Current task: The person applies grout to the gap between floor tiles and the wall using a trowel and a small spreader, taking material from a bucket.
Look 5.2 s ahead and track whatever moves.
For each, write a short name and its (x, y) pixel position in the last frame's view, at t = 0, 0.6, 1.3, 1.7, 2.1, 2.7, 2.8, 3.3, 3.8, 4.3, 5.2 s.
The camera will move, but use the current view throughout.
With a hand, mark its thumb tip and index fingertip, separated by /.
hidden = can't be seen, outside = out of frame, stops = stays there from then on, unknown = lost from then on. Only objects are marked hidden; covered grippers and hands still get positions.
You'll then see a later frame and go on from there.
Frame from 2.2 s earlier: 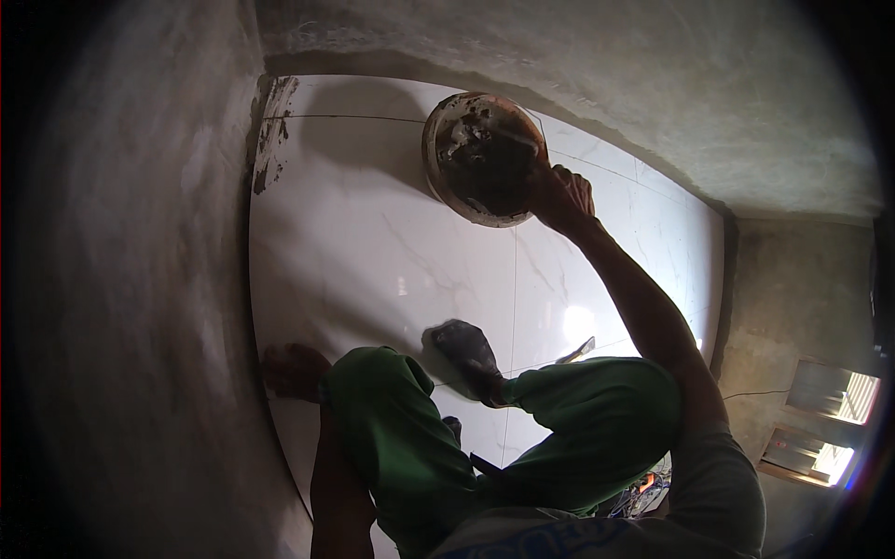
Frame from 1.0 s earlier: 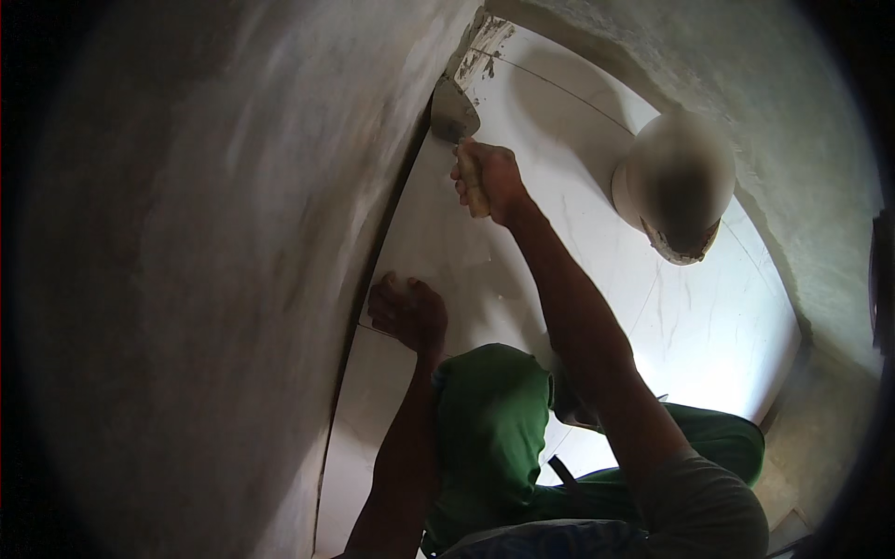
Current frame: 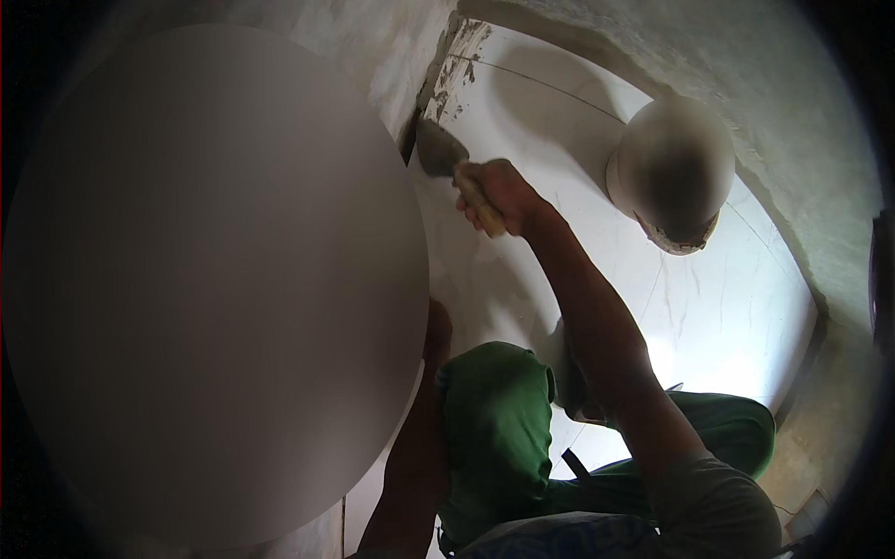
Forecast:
pointed metal trowel with wooden handle: (452, 161) (446, 172) (453, 90) (463, 231) (612, 293) (739, 178) (733, 174) (705, 157) (732, 173) (560, 201) (442, 159)
left hand: (416, 293)/(394, 288) (414, 295)/(392, 291) (400, 297)/(379, 293) (409, 296)/(385, 292) (402, 291)/(379, 288) (607, 129)/(596, 143) (627, 124)/(619, 131) (630, 141)/(625, 126) (609, 147)/(601, 138) (449, 341)/(436, 320) (436, 525)/(420, 503)
right hand: (468, 160)/(464, 182) (454, 183)/(450, 208) (483, 99)/(464, 109) (465, 189)/(442, 207) (655, 324)/(657, 315) (751, 240)/(751, 231) (747, 224)/(745, 213) (719, 191)/(723, 187) (740, 217)/(743, 206) (561, 250)/(564, 251) (443, 170)/(441, 187)

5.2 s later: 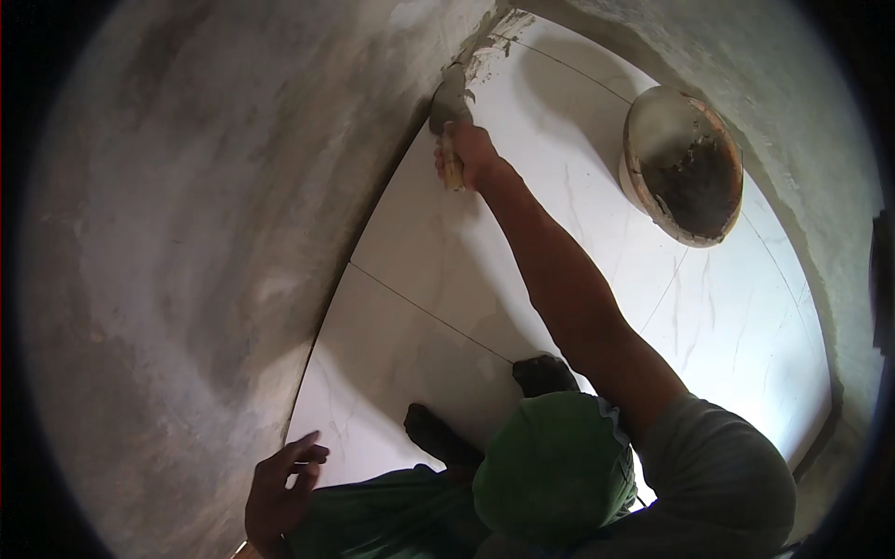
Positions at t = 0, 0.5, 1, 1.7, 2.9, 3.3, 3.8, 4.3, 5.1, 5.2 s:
pointed metal trowel with wooden handle: (450, 115) (505, 91) (461, 143) (463, 112) (472, 63) (501, 73) (519, 26) (493, 98) (551, 219) (620, 208)
left hand: (311, 466)/(308, 436) (327, 460)/(328, 441) (327, 458)/(332, 443) (327, 459)/(332, 441) (325, 459)/(332, 456) (325, 463)/(333, 450) (327, 458)/(334, 447) (330, 462)/(336, 446) (363, 433)/(364, 414) (396, 383)/(392, 371)
right hand: (450, 125)/(444, 140) (509, 98)/(517, 116) (476, 132)/(489, 150) (472, 111)/(483, 128) (478, 77)/(463, 81) (515, 75)/(512, 90) (521, 32)/(529, 46) (510, 89)/(517, 103) (600, 238)/(601, 251) (663, 243)/(654, 251)

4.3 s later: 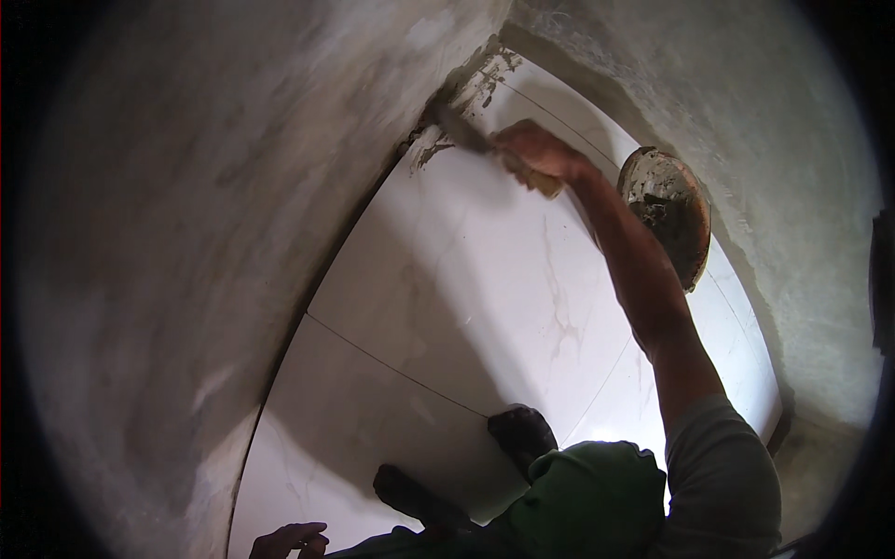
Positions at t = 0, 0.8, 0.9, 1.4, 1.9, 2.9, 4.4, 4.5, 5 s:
pointed metal trowel with wooden handle: (478, 141) (550, 278) (608, 263) (695, 212) (686, 185) hidden hidden hidden hidden
round grout bucket: (667, 215) (667, 215) (667, 215) (668, 234) (664, 221) hidden hidden hidden hidden
left hand: (319, 543)/(319, 524) (355, 511)/(348, 489) (384, 455)/(375, 441) (629, 254)/(614, 242) (615, 238)/(609, 227) outside/(473, 558) outside outside outside
right hand: (500, 134)/(502, 149) (604, 300)/(600, 311) (661, 303)/(649, 309) (726, 264)/(728, 264) (704, 235)/(708, 232) (392, 402)/(378, 396) (298, 534)/(279, 531) (295, 533)/(277, 528) outside

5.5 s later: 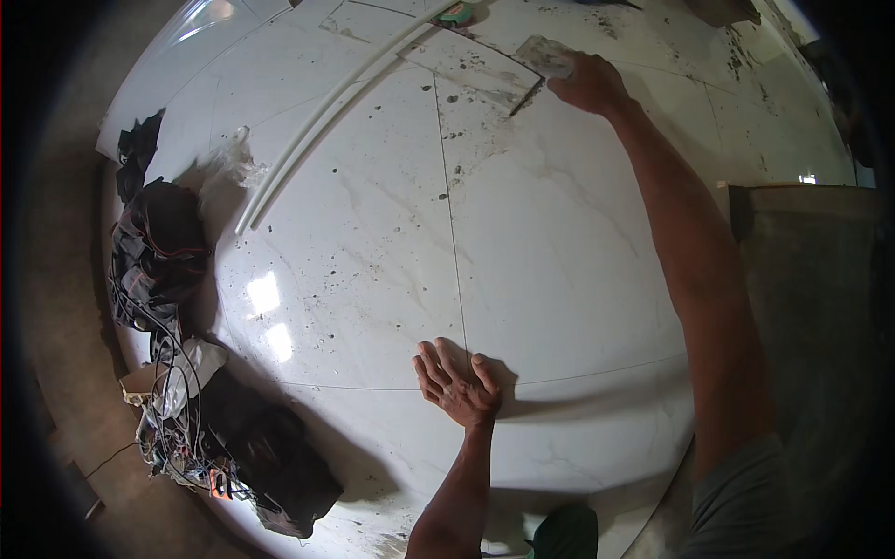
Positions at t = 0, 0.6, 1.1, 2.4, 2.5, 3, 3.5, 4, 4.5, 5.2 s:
small flat grey spreader: (545, 59) (608, 456) outside outside outside outside outside outside outside outside
right hand: (562, 82)/(567, 57) (610, 455)/(606, 446) outside outside outside outside outside outside outside outside

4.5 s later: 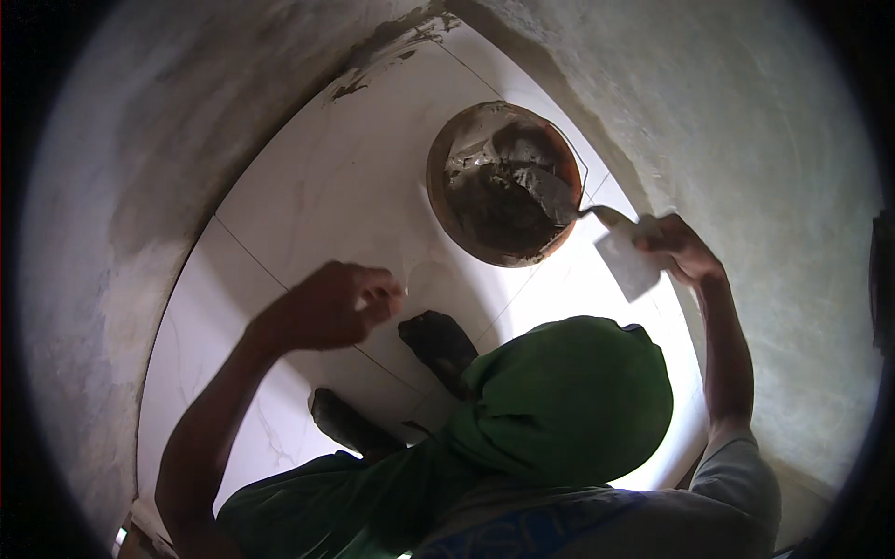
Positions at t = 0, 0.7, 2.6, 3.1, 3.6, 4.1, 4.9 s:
pointed metal trowel with wooden handle: (562, 204) (442, 71) (485, 140) (335, 214) (278, 308) (277, 300) (213, 281)
small flat grey spreader: (632, 257) (508, 253) (534, 171) (515, 104) (337, 71) (355, 84) (406, 169)
left hand: (396, 302)/(394, 294) (440, 165)/(434, 161) (466, 238)/(448, 210) (318, 294)/(301, 273) (298, 362)/(288, 357) (300, 359)/(292, 353) (230, 348)/(224, 342)
right hand: (642, 246)/(633, 242) (548, 231)/(503, 209) (572, 179)/(562, 152) (555, 107)/(530, 87) (350, 71)/(348, 64) (369, 98)/(350, 82) (414, 179)/(424, 174)

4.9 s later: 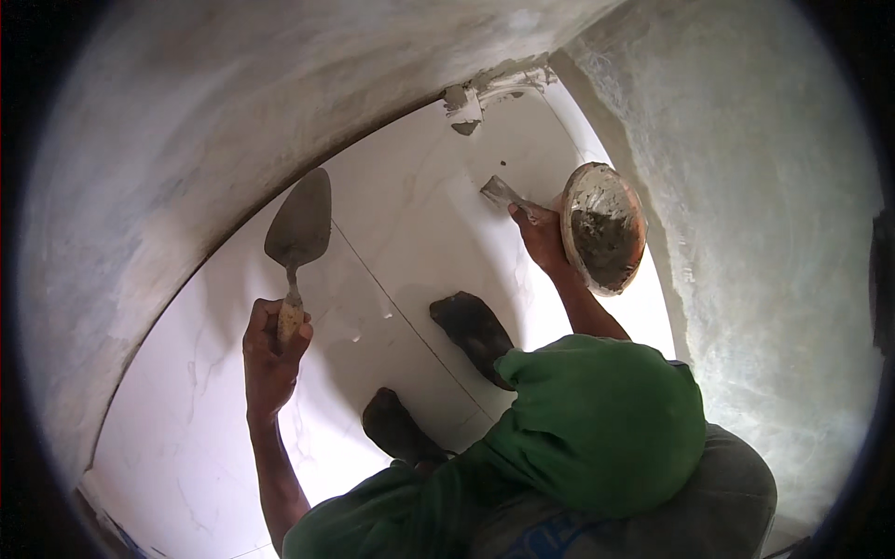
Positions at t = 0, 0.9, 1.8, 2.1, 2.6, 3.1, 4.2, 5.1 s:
pointed metal trowel with wooden handle: (295, 245) (266, 345) (271, 355) (272, 365) (276, 370) (283, 369) (279, 373) (279, 335)
small flat grey spreader: (505, 196) (568, 71) (556, 69) (556, 60) (555, 65) (544, 66) (507, 98) (520, 82)
left hand: (310, 323)/(297, 316) (276, 422)/(261, 416) (265, 418)/(258, 415) (263, 428)/(256, 421) (268, 426)/(253, 417) (273, 436)/(262, 416) (265, 444)/(263, 425) (261, 397)/(258, 387)
right hand: (514, 206)/(515, 204) (573, 82)/(574, 77) (557, 73)/(562, 78) (559, 69)/(565, 69) (554, 73)/(558, 72) (541, 74)/(544, 75) (514, 88)/(508, 91) (523, 94)/(521, 88)

